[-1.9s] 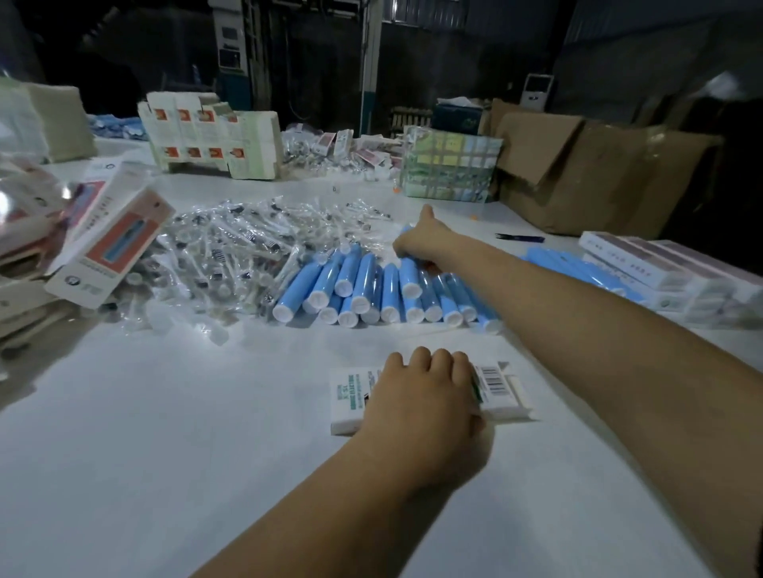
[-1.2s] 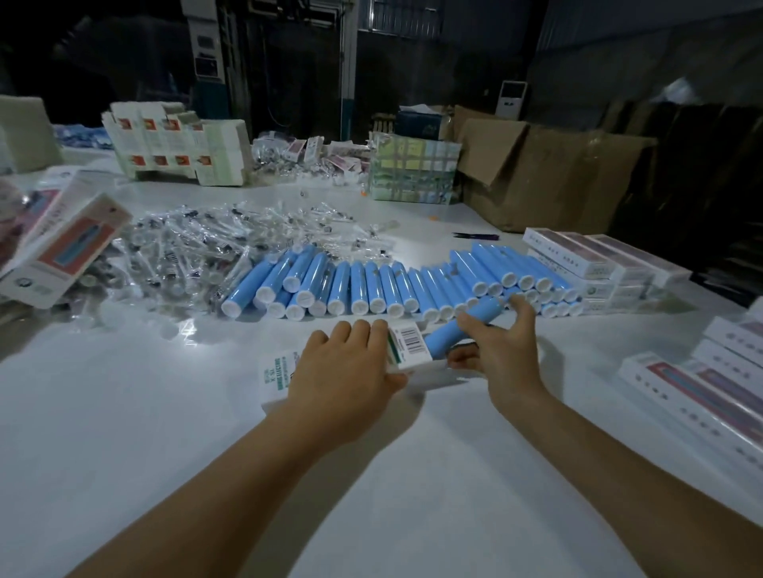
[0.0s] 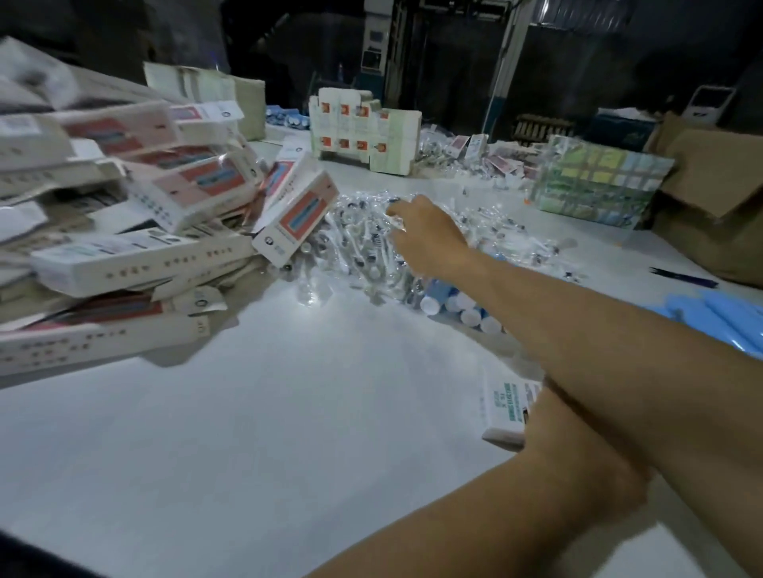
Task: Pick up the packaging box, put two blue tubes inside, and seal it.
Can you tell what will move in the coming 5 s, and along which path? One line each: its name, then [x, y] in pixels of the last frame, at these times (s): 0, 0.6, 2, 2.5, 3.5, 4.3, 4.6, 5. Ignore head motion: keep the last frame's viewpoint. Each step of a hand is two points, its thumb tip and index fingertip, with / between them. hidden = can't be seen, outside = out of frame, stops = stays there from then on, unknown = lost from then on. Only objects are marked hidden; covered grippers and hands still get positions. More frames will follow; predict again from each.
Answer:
white and red packaging box: [574, 422] [583, 428] [573, 406] [566, 401] [579, 412] [601, 416] [595, 411] [588, 405]
plastic-wrapped brush head: [391, 220] [645, 237] hidden hidden hidden hidden hidden hidden
right hand: [408, 228]/[390, 215] [658, 209]/[684, 175] outside/[758, 399] [721, 393]/[707, 405] [698, 394]/[697, 380] [687, 407]/[678, 377] [728, 388]/[681, 385] [718, 393]/[685, 367]

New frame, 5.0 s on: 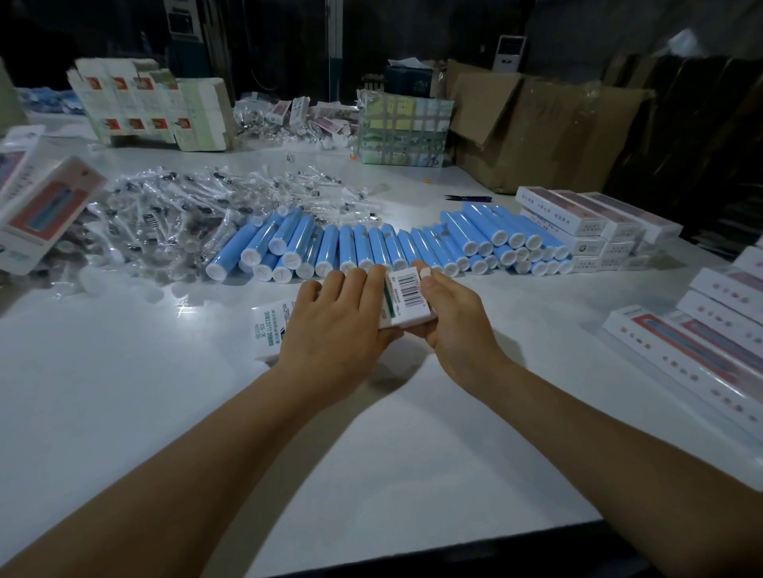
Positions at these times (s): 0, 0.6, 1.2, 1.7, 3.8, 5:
white and red packaging box: [343, 315] [345, 316] [338, 320] [337, 270] hidden hidden
left hand: [393, 330]/[364, 277] [403, 323]/[370, 273] [402, 315]/[367, 260] [310, 215]/[347, 233] [414, 339]/[412, 354] unknown
right hand: [422, 275]/[402, 262] [427, 271]/[406, 261] [396, 289]/[394, 269] [389, 281]/[376, 259] [596, 214]/[577, 216] unknown

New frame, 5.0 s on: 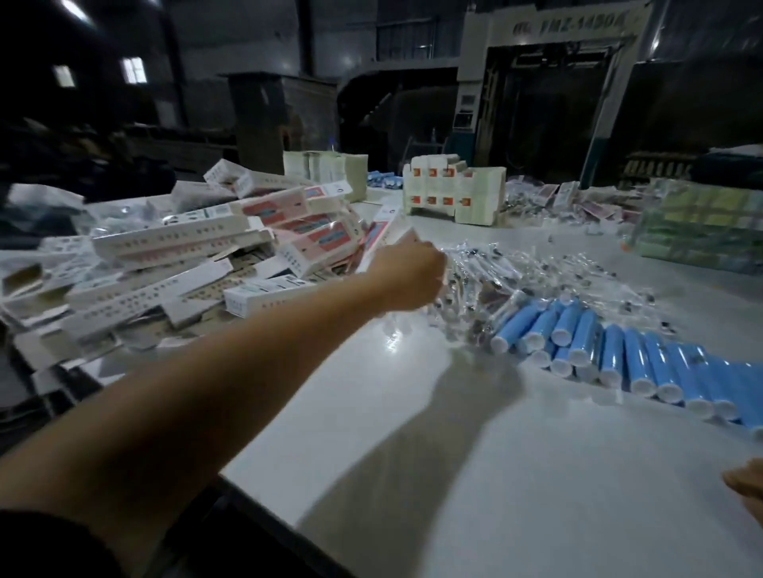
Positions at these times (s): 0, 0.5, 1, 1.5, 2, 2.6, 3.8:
white and red packaging box: [320, 244] [416, 293] [649, 411] [689, 503] [645, 478] [641, 484] [619, 454]
blue tube: hidden hidden hidden [610, 341] [610, 341] [587, 339] outside

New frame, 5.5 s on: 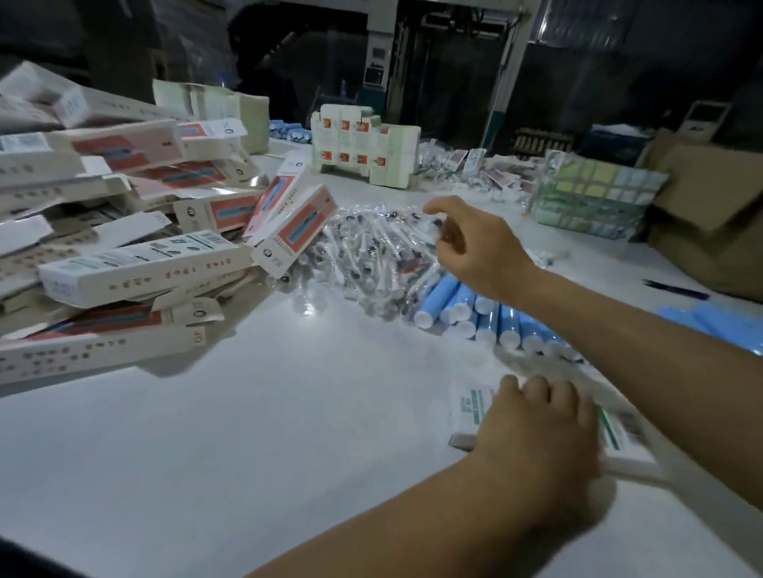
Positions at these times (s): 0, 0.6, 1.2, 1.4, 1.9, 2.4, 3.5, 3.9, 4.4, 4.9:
white and red packaging box: [551, 431] [543, 413] [545, 407] [532, 395] [526, 396] [536, 417] [544, 418] [548, 410] stops
plastic-wrapped brush head: [434, 232] [688, 401] [671, 393] hidden hidden hidden hidden hidden hidden hidden
left hand: [583, 452]/[563, 404] [606, 436]/[581, 360] [608, 436]/[569, 358] [593, 416]/[553, 341] [586, 418]/[556, 342] [581, 448]/[555, 372] [613, 450]/[571, 375] [579, 450]/[555, 373] [621, 455]/[568, 374] [620, 444]/[568, 360]
right hand: [443, 239]/[427, 212] [729, 393]/[735, 395] [714, 387]/[683, 391] [728, 404]/[706, 415] [656, 405]/[645, 377] [633, 406]/[636, 403] [644, 400]/[643, 362] [670, 396]/[629, 372] [676, 401]/[645, 366] [647, 401]/[633, 368]

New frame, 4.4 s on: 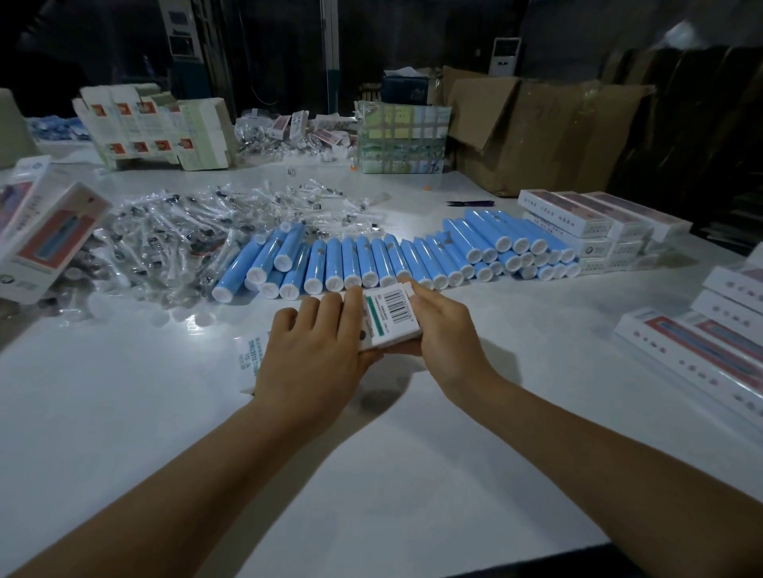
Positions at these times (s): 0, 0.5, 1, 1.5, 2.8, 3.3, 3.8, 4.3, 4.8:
white and red packaging box: [330, 337] [329, 335] [323, 335] [315, 342] [327, 302] [661, 295] outside hidden hidden
left hand: [376, 349]/[339, 300] [377, 340]/[336, 288] [374, 337]/[337, 280] [374, 334]/[337, 271] [317, 317]/[332, 296] unknown
right hand: [414, 292]/[394, 272] [392, 299]/[385, 277] [395, 298]/[394, 276] [390, 301]/[387, 276] [360, 326]/[352, 273] [708, 318]/[689, 281] outside [409, 306]/[400, 310] [383, 333]/[367, 338]

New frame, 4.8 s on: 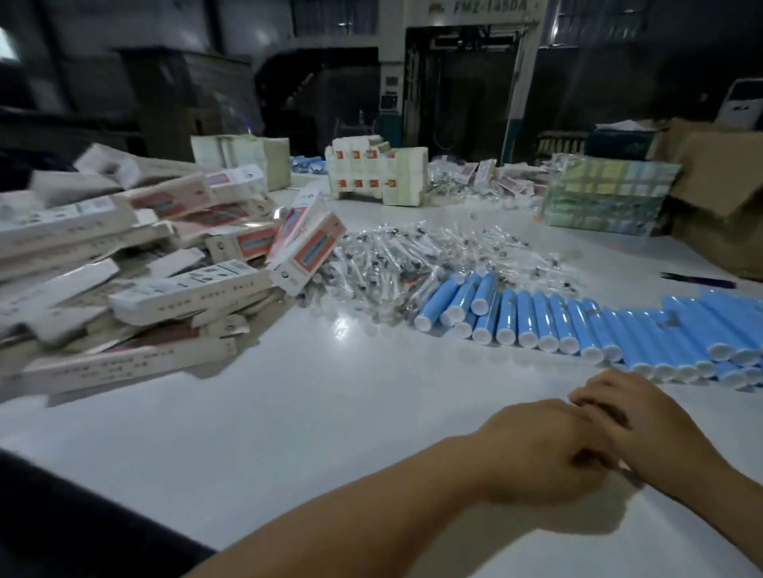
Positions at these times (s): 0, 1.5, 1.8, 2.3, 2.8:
white and red packaging box: [191, 292] [523, 384] [558, 421] [543, 411] [554, 410]
blue tube: [484, 292] [484, 292] [484, 292] [486, 294] [530, 288]
left hand: [589, 455]/[607, 453] [545, 399]/[542, 328] [590, 433]/[592, 373] [591, 433]/[598, 375] [593, 436]/[607, 371]
right hand: [586, 412]/[566, 411] [644, 384]/[619, 372] [655, 380]/[641, 366] [486, 278]/[493, 280] [524, 269]/[552, 227]

